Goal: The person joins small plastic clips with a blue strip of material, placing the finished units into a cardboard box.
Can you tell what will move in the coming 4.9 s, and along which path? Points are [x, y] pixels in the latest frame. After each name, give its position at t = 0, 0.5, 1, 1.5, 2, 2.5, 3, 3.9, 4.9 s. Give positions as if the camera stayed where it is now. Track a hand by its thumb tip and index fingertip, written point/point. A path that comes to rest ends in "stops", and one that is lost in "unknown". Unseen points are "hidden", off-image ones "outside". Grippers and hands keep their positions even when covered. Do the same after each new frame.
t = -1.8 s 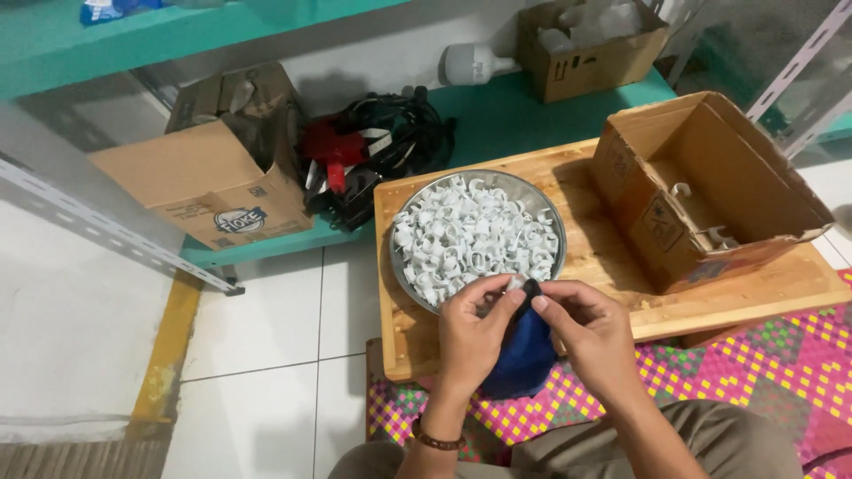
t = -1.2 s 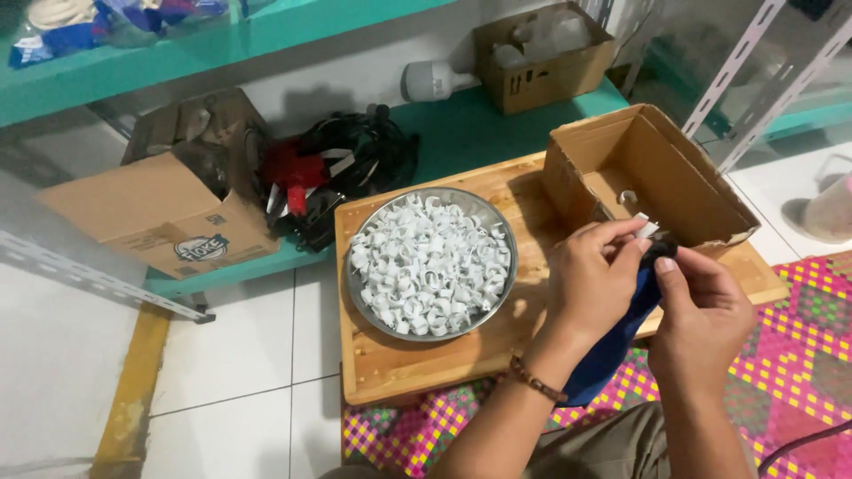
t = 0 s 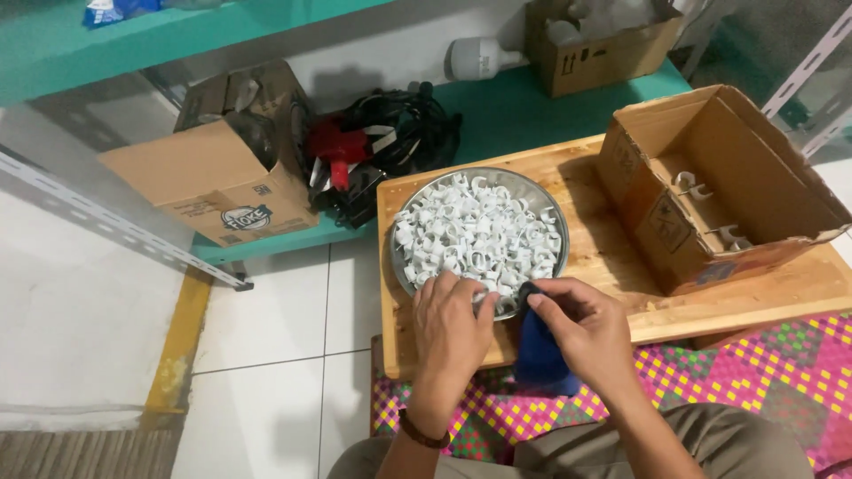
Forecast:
blue fabric strip: [541, 351] [526, 354] [527, 354] [525, 358] [523, 354] [521, 356] [519, 358] [513, 358] [511, 361]
left hand: [495, 297]/[481, 293] [498, 292]/[494, 290] [507, 307]/[499, 293] [502, 295]/[504, 289] [500, 296]/[503, 278] [500, 296]/[501, 275] stops
right hand: [533, 304]/[534, 286] [532, 304]/[531, 288] [516, 299]/[518, 283] [513, 293]/[509, 278] [513, 295]/[509, 280] [511, 297]/[504, 281] [512, 298]/[500, 285] [515, 309]/[512, 297] [515, 306]/[509, 290]

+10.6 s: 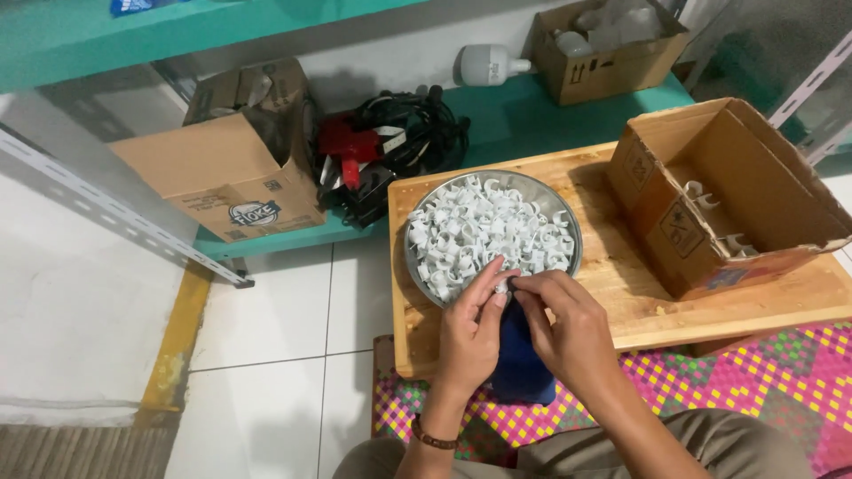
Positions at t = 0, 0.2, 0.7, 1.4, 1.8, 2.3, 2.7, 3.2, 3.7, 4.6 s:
left hand: [503, 301]/[504, 258] [496, 294]/[500, 261] [504, 298]/[500, 282] [510, 299]/[505, 273] [513, 299]/[514, 277] [513, 301]/[514, 277] [509, 297]/[509, 274] [509, 297]/[508, 275] [509, 295]/[512, 276] [496, 286]/[506, 269]

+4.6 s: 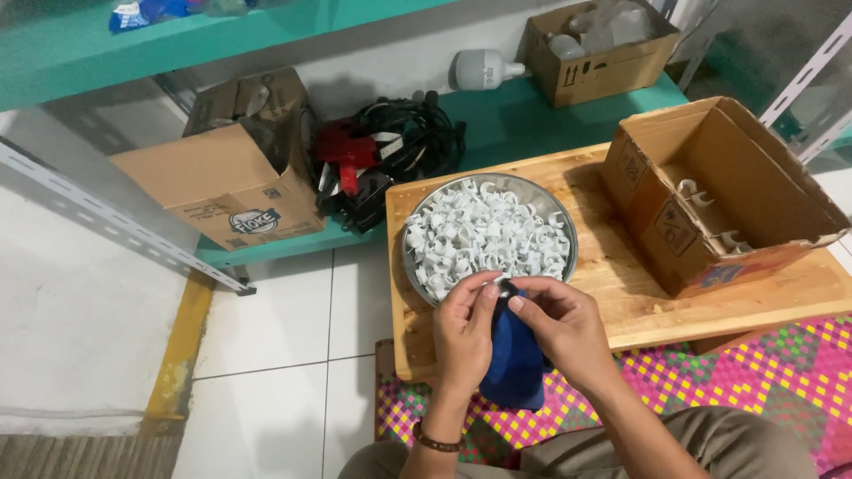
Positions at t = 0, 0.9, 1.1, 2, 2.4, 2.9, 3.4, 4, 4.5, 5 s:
blue fabric strip: [513, 353] [514, 358] [513, 358] [519, 356] [521, 356] [587, 340] [709, 320] [659, 342] [564, 348] [553, 349]
small white plastic clip: [502, 287] [503, 290] [508, 289] [514, 296] [510, 290] [582, 265] [750, 229] hidden hidden hidden
left hand: [494, 289]/[504, 273] [504, 295]/[515, 268] [509, 296]/[513, 271] [522, 306]/[515, 282] [518, 303]/[511, 278] [591, 282]/[583, 254] [767, 243]/[734, 220] [665, 261]/[662, 243] [520, 268]/[504, 240] [505, 264]/[492, 241]
right hand: [509, 305]/[510, 285] [508, 307]/[505, 288] [514, 306]/[513, 290] [523, 291]/[523, 282] [528, 291]/[526, 278] [635, 290]/[650, 274] [767, 271]/[783, 262] [677, 273]/[682, 260] [551, 287]/[551, 276] [548, 295]/[547, 284]

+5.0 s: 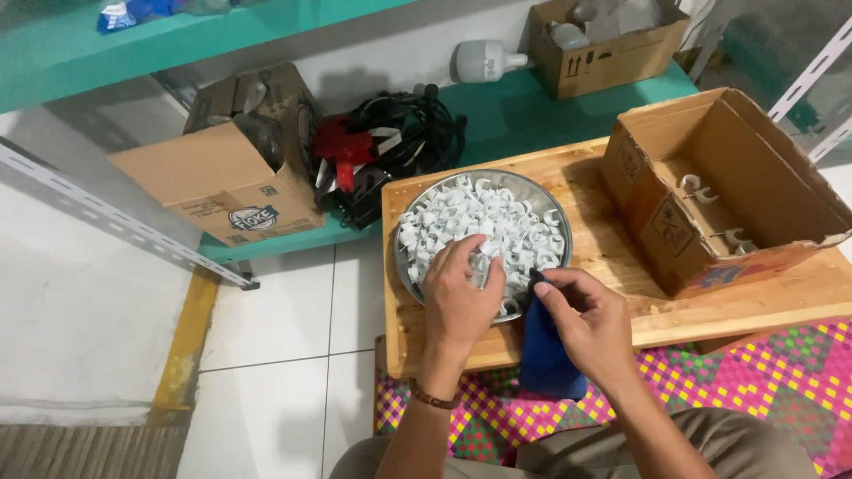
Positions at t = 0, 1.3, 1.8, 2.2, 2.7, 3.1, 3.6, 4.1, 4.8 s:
blue fabric strip: [546, 346] [526, 356] [523, 358] stops
small white plastic clip: [489, 250] [503, 276] stops
left hand: [497, 261]/[484, 238] [503, 294]/[504, 272] [495, 289]/[502, 271] [500, 290]/[506, 267] [510, 295]/[509, 270] [503, 290]/[506, 272] [500, 286]/[510, 275] [498, 286]/[512, 271] [494, 281]/[516, 262]
right hand: [541, 292]/[540, 280] [521, 305]/[515, 295] [519, 308]/[513, 298] [519, 305]/[517, 293] [525, 297]/[518, 291] [525, 297]/[519, 290] [520, 293]/[521, 282] [519, 291]/[521, 278] [518, 299]/[518, 287]

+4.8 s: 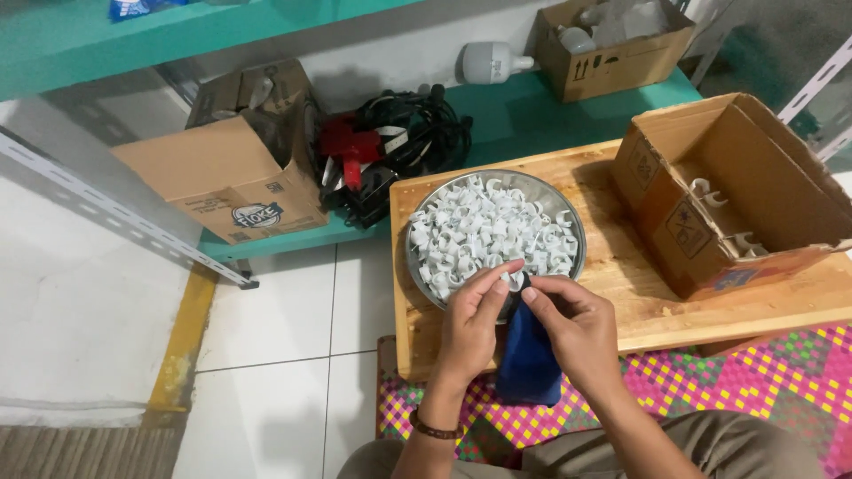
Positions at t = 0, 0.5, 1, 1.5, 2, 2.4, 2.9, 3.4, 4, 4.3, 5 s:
left hand: [505, 279]/[527, 260] [511, 286]/[522, 263] [519, 289]/[525, 263] [513, 285]/[524, 263] [514, 285]/[525, 264] [510, 285]/[516, 264] [514, 291]/[519, 276] [523, 295]/[524, 279] [531, 299]/[525, 276] [510, 292]/[503, 274] [510, 293]/[510, 263]

